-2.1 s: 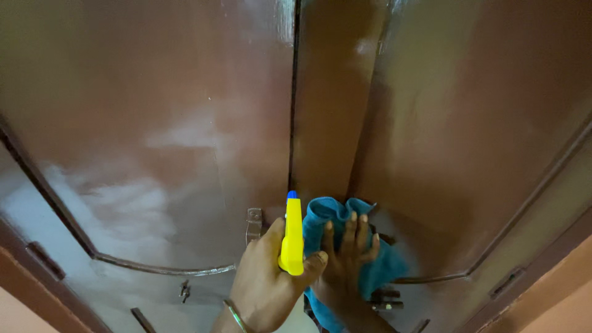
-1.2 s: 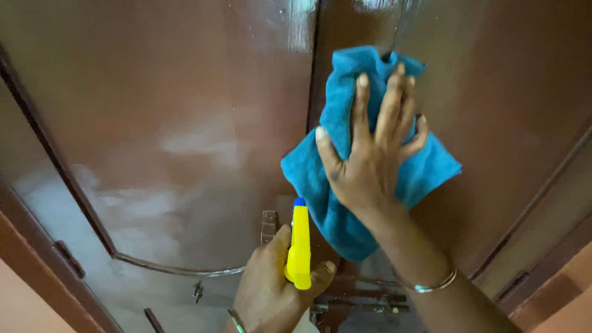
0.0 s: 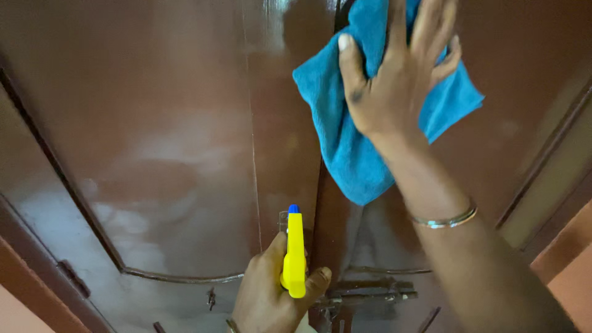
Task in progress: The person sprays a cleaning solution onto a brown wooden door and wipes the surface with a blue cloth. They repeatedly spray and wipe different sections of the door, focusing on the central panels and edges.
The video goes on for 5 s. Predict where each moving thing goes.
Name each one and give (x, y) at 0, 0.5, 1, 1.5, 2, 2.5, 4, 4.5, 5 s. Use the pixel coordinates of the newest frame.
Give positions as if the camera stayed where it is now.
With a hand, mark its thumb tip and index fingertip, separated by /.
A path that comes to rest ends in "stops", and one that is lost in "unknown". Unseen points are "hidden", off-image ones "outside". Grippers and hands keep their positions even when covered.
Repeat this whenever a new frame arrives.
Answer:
yellow spray bottle with blue nozzle: (294, 261) (298, 261) (303, 264) (295, 269) (283, 269) (281, 269) (280, 266) (286, 268) (295, 268)
blue cloth: (384, 93) (370, 145) (359, 202) (345, 265) (331, 226) (333, 127) (323, 238) (333, 260) (354, 271)
left hand: (327, 270)/(305, 253) (329, 273)/(314, 244) (332, 280)/(314, 254) (321, 281)/(304, 260) (310, 282)/(297, 249) (314, 282)/(292, 259) (308, 277)/(292, 253) (318, 279)/(298, 253) (325, 285)/(303, 263)
right hand: (345, 40)/outside (339, 123)/(388, 79) (329, 192)/(368, 163) (308, 266)/(335, 240) (293, 223)/(319, 191) (285, 103)/(320, 48) (289, 241)/(297, 214) (292, 270)/(305, 238) (320, 278)/(340, 246)

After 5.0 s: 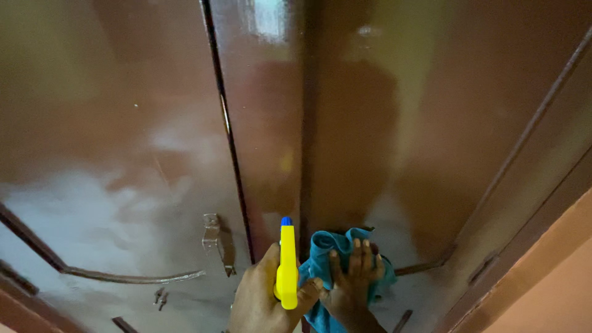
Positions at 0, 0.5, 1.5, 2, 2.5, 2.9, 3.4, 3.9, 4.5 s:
yellow spray bottle with blue nozzle: (288, 272) (291, 272) (300, 270) (302, 276) (299, 279) (291, 281) (288, 280) (285, 277) (282, 272)
blue cloth: (344, 271) (358, 278) (386, 286) (403, 286) (412, 260) (420, 217) (436, 153) (449, 88) (442, 91)
left hand: (316, 287)/(295, 266) (319, 284)/(299, 268) (329, 283)/(309, 268) (332, 288)/(310, 270) (329, 293)/(306, 273) (324, 292)/(298, 276) (319, 292)/(294, 274) (316, 285)/(289, 271) (312, 280)/(286, 269)
right hand: (312, 277)/(331, 248) (334, 280)/(354, 253) (376, 288)/(400, 267) (383, 280)/(417, 264) (391, 246)/(431, 228) (395, 199)/(443, 170) (407, 131)/(462, 86) (418, 59)/outside (409, 74)/(444, 54)

